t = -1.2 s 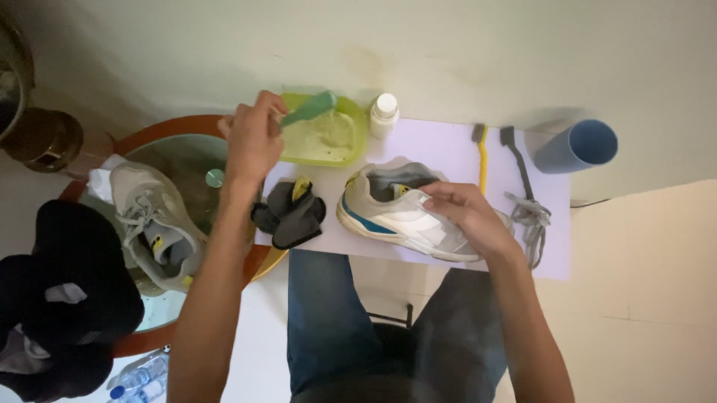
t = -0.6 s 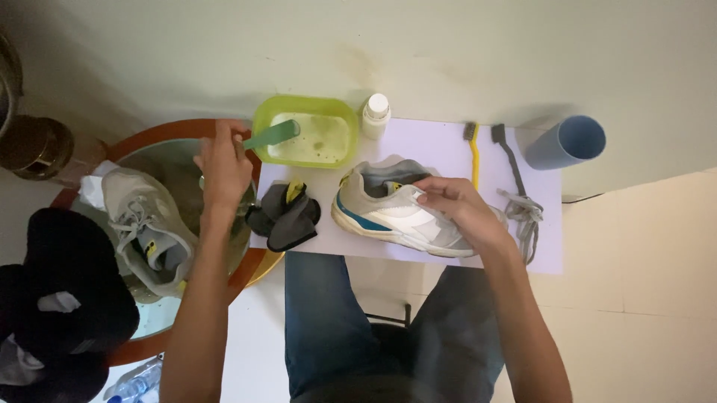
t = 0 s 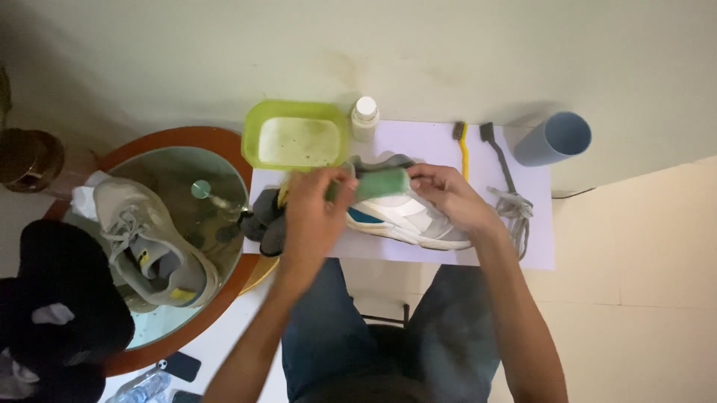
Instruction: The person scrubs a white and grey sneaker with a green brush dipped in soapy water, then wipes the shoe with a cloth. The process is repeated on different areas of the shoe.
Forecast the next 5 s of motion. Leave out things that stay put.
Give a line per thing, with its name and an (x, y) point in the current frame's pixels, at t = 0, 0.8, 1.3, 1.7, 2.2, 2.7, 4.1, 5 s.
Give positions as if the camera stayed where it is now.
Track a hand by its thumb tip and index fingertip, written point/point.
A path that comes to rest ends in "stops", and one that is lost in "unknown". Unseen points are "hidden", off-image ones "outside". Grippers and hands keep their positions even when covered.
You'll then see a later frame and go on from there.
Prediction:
green scrubbing brush: (370, 185) (339, 189) (317, 196) (350, 205) (333, 200) (336, 201) (386, 206) (326, 200)
white and grey sneaker with teal heel stripe: (403, 209) (398, 216) (384, 232) (390, 233) (388, 230) (387, 231) (408, 233) (399, 227)
left hand: (352, 182)/(342, 177) (325, 188)/(316, 185) (308, 193)/(300, 190) (337, 201)/(328, 195) (321, 198)/(312, 194) (323, 195)/(317, 189) (365, 202)/(357, 198) (308, 199)/(304, 197)
right hand: (411, 187)/(400, 185) (410, 199)/(394, 186) (406, 217)/(389, 197) (405, 210)/(390, 199) (419, 223)/(395, 196) (418, 223)/(393, 199) (435, 222)/(404, 198) (433, 216)/(409, 193)

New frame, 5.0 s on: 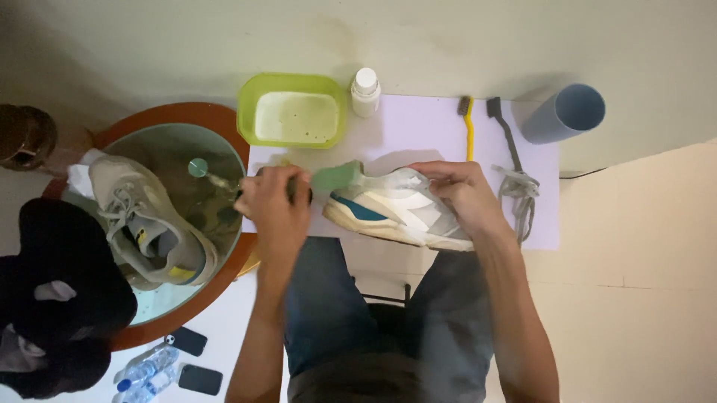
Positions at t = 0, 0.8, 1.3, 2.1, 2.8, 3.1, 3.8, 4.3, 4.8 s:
green scrubbing brush: (325, 180) (387, 189) (369, 185) (355, 190) (316, 183) (373, 188) (369, 183) (308, 181) (413, 226)
left hand: (307, 178)/(303, 177) (362, 185)/(356, 183) (347, 181)/(341, 178) (340, 189)/(332, 187) (304, 182)/(288, 187) (366, 182)/(348, 185) (363, 182)/(346, 184) (305, 179)/(288, 182) (408, 221)/(385, 216)

